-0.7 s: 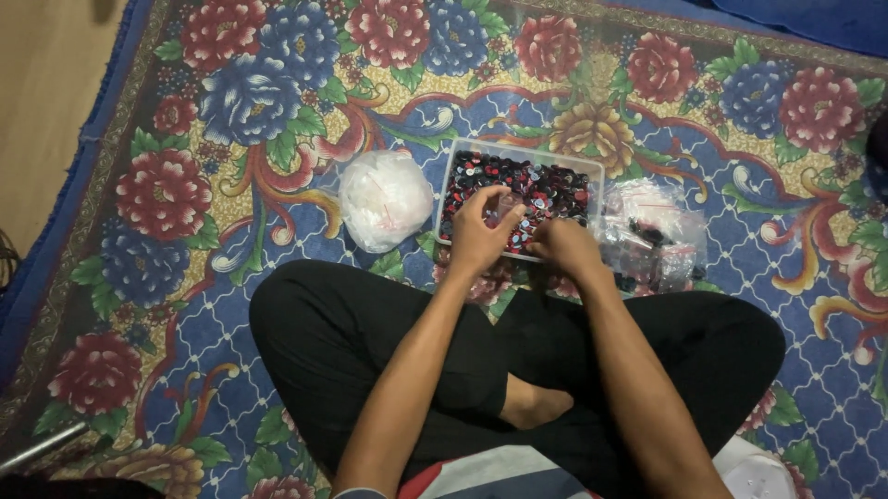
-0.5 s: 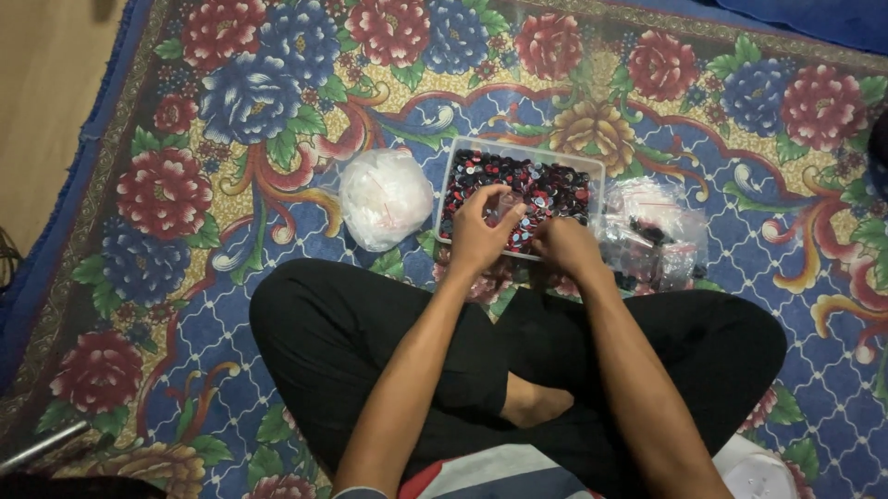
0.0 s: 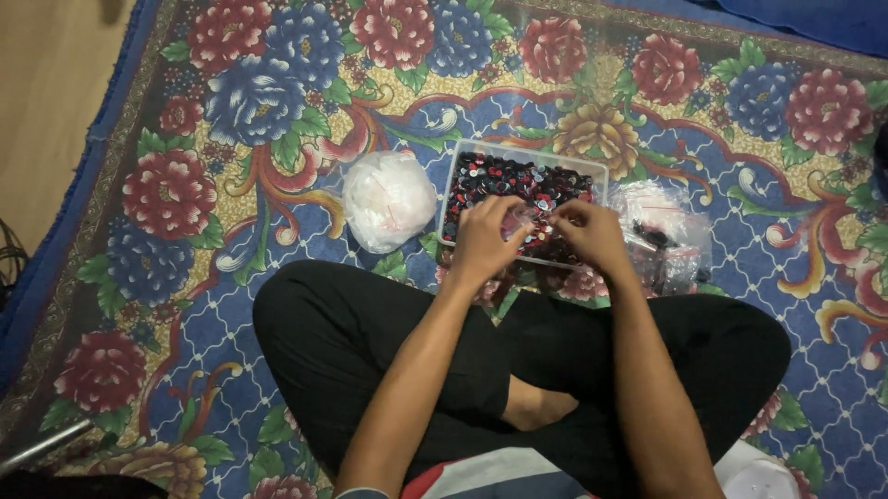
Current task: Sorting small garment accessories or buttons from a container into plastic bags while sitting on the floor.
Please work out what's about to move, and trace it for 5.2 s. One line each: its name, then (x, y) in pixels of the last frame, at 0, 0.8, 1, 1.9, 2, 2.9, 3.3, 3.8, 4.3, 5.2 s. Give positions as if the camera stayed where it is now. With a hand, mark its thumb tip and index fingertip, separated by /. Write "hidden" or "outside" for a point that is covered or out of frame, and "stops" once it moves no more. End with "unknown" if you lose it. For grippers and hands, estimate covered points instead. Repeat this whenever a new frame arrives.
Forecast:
small clear plastic bag: (516, 222) (516, 217) (500, 205) (496, 206) (496, 206) (523, 232) (522, 222) (502, 206) (503, 207) (506, 213)
left hand: (531, 232)/(523, 203) (537, 224)/(526, 200) (520, 202)/(507, 187) (520, 203)/(506, 190) (520, 203)/(506, 189) (534, 245)/(535, 215) (536, 234)/(531, 206) (522, 205)/(507, 189) (525, 205)/(508, 191) (527, 215)/(513, 195)
right hand: (548, 223)/(546, 216) (546, 216)/(547, 208) (543, 222)/(543, 215) (533, 236)/(531, 232) (532, 238)/(532, 232) (542, 232)/(537, 223) (556, 218)/(553, 214) (543, 246)/(546, 242) (551, 246)/(548, 237) (537, 238)/(540, 233)

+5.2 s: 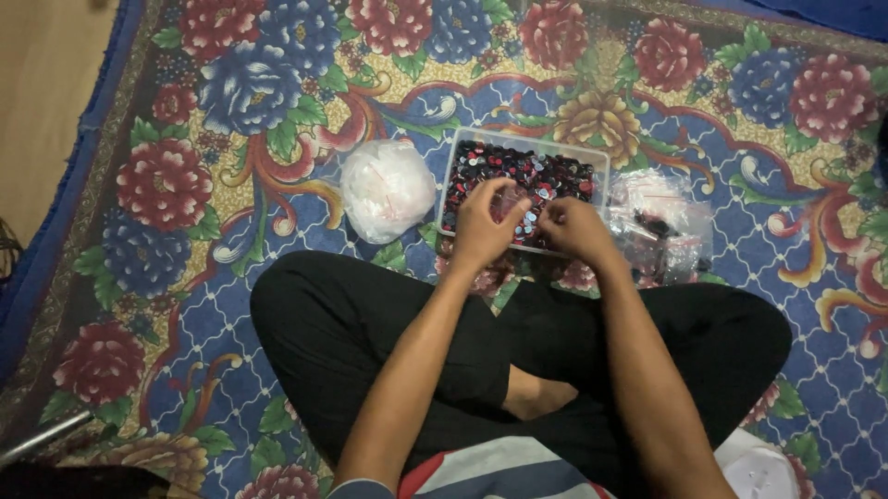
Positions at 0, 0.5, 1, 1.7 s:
small clear plastic bag: (506, 202) (527, 220) (531, 215) (532, 211)
left hand: (528, 205)/(514, 184) (536, 233)/(537, 201) (540, 231)/(536, 194) (538, 206)/(540, 205)
right hand: (538, 228)/(541, 223) (543, 220)/(538, 213) (541, 213)/(544, 196) (545, 207)/(541, 216)

